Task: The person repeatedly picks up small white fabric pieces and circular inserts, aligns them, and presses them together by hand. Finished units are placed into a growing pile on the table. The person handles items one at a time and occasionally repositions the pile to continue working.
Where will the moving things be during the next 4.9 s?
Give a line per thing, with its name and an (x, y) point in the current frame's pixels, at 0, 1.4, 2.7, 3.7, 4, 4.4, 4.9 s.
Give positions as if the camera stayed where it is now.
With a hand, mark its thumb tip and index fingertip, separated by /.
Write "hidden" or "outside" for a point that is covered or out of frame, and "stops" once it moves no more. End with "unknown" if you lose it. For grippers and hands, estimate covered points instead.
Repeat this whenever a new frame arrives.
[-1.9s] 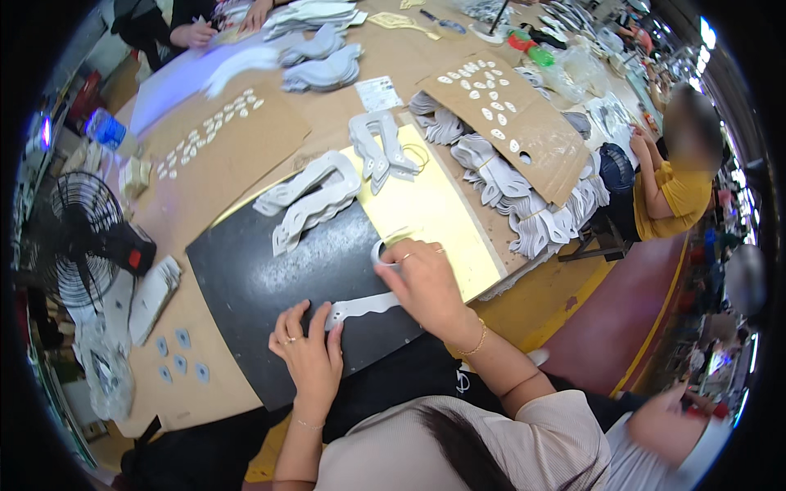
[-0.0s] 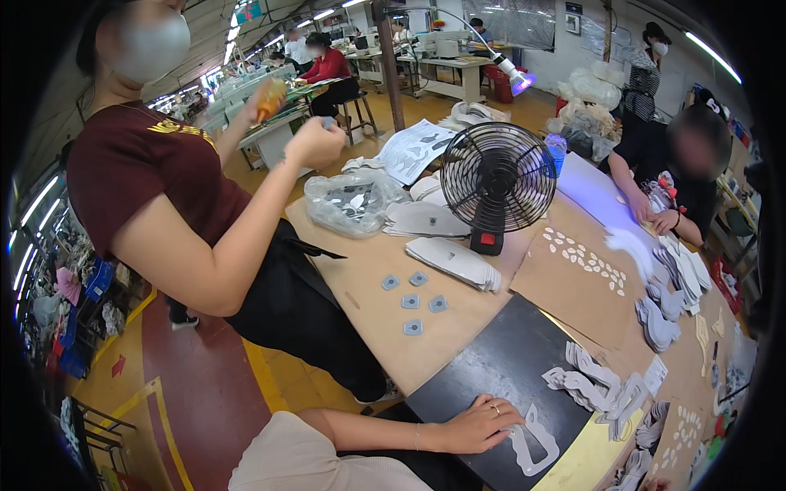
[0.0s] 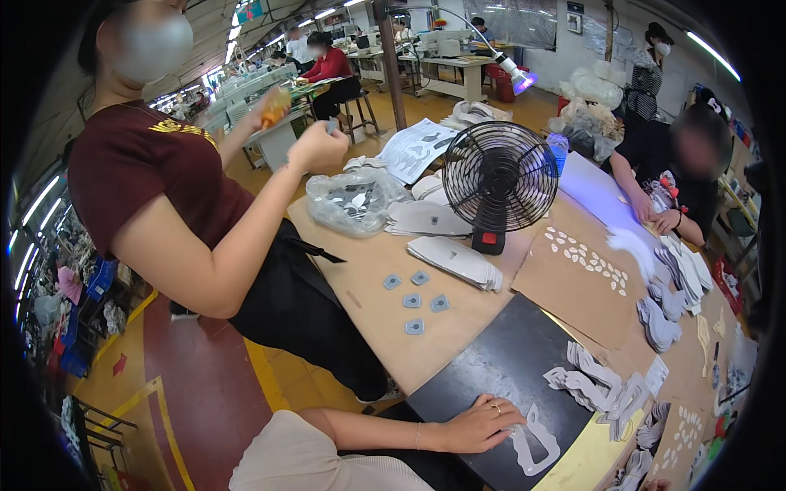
white wavy U-shaped fabric piece: (545, 459) (548, 435) (521, 461) (524, 457) (519, 453) (513, 444) (513, 440)
small white two-hole insert: hidden (511, 438) (518, 404) (524, 396) (524, 397) stops
left hand: (507, 433)/(522, 421) (498, 441)/(512, 430) (498, 402)/(519, 399) (510, 391)/(528, 389) (507, 388)/(520, 382) (515, 395)/(514, 390) (513, 397)/(513, 391)
right hand: (660, 479)/(666, 476) (522, 441)/(519, 434) (547, 429)/(552, 421) (545, 429)/(544, 422) (535, 422)/(536, 417) (524, 410)/(529, 407) (524, 412)/(531, 406)

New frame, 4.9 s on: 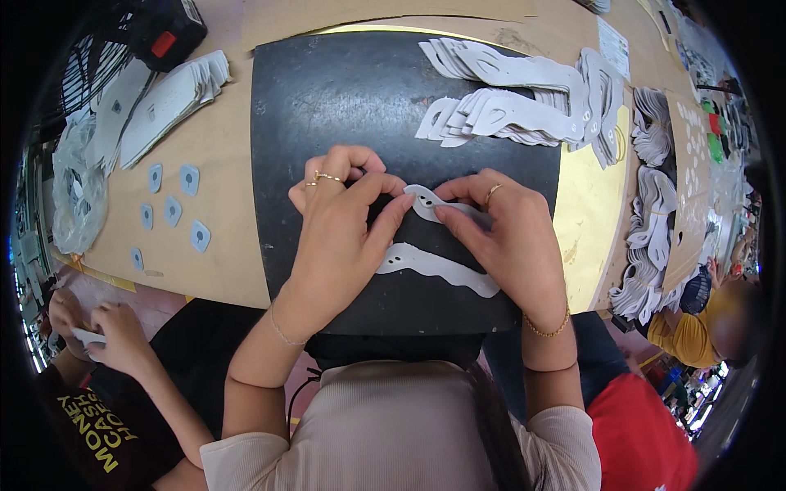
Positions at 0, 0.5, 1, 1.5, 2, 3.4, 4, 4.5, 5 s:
white wavy U-shaped fabric piece: (459, 275) (459, 275) (459, 274) (460, 274) (466, 265) (469, 260) (473, 259) (463, 257) (458, 256)
small white two-hole insert: (425, 203) (425, 202) (424, 200) (426, 199) (427, 200) (429, 200) (427, 198) (437, 214) (438, 216)

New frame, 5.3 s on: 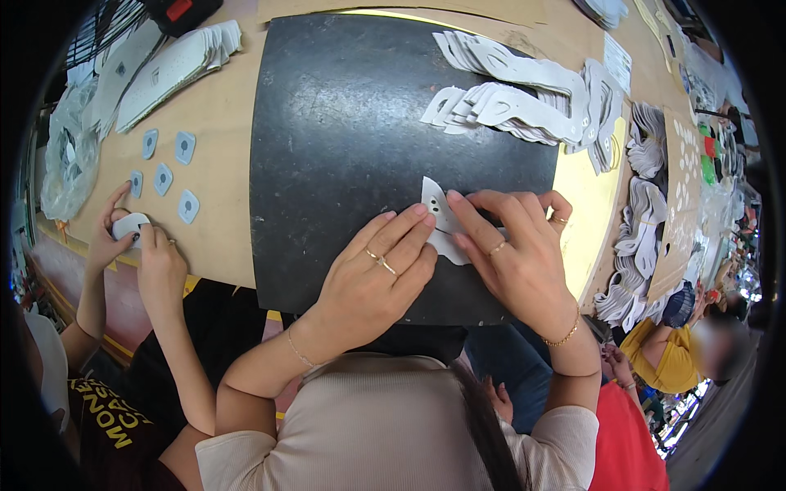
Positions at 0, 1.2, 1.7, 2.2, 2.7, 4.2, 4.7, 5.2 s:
white wavy U-shaped fabric piece: (451, 247) (457, 239) (451, 237) (444, 235) (440, 243) (429, 238) stops

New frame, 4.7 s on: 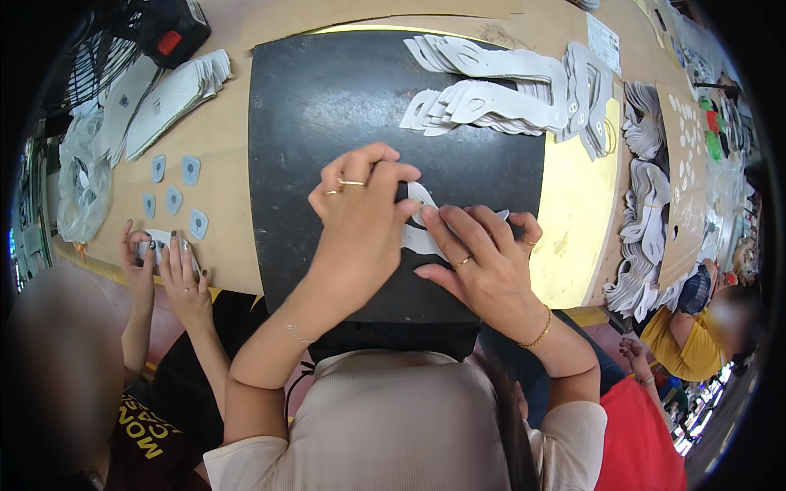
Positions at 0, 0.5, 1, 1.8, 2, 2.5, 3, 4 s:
white wavy U-shaped fabric piece: (422, 242) (421, 244) (419, 242) (426, 236) (438, 241) (444, 247) (446, 245) (466, 252)
left hand: (398, 204)/(404, 172) (397, 209)/(398, 172) (398, 203)/(405, 169) (406, 197)/(405, 166) (391, 216)/(399, 190) (399, 246)/(406, 205) (401, 226)/(408, 207) (392, 208)/(393, 185)
right hand: (425, 270)/(430, 212) (424, 272)/(428, 213) (424, 266)/(421, 221) (431, 259)/(432, 205) (430, 267)/(434, 202) (429, 275)/(435, 207) (443, 220)/(447, 202) (481, 236)/(495, 190)

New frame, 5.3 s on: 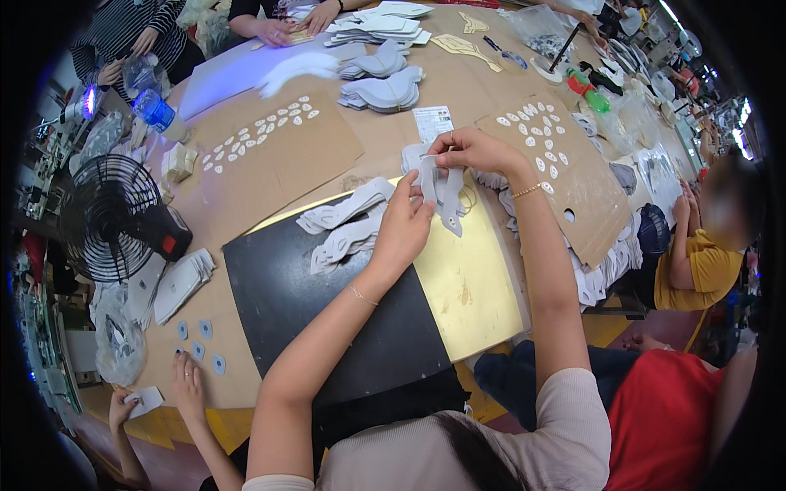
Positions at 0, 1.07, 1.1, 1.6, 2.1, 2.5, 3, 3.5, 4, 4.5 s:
white wavy U-shaped fabric piece: hidden hidden hidden hidden (357, 213) (362, 217) (369, 177) (407, 152) (399, 303) (375, 314)
left hand: (429, 203)/(414, 176) (258, 156)/(255, 154) (259, 154)/(255, 153) (264, 142)/(262, 143) (267, 144)/(258, 141) (254, 138)/(247, 140) (235, 131)/(235, 134) (332, 299)/(330, 291) (335, 325)/(329, 313) (341, 319)/(334, 318)
right hand: (435, 164)/(429, 164) (363, 214)/(355, 203) (364, 216)/(355, 205) (366, 218)/(353, 206) (365, 250)/(357, 234) (356, 234)/(359, 224) (368, 176)/(370, 166) (403, 136)/(400, 130) (374, 294)/(379, 290) (359, 304)/(368, 302)

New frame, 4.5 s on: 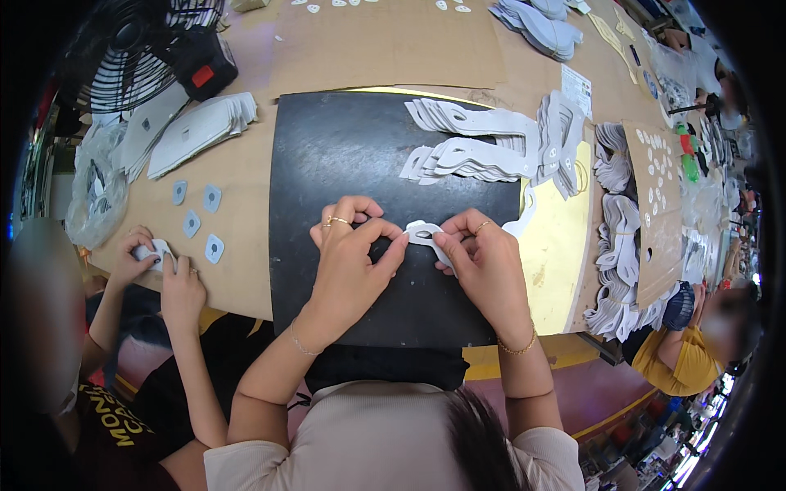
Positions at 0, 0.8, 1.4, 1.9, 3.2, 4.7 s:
left hand: (402, 243)/(393, 238) (396, 246)/(390, 236) (397, 245)/(390, 236) (399, 243)/(392, 235) (402, 270)/(418, 243) (414, 277)/(421, 244)
right hand: (435, 235)/(444, 236) (430, 236)/(440, 241) (433, 236)/(439, 239) (434, 232)/(438, 236) (436, 228)/(444, 231) (447, 236)/(451, 220)

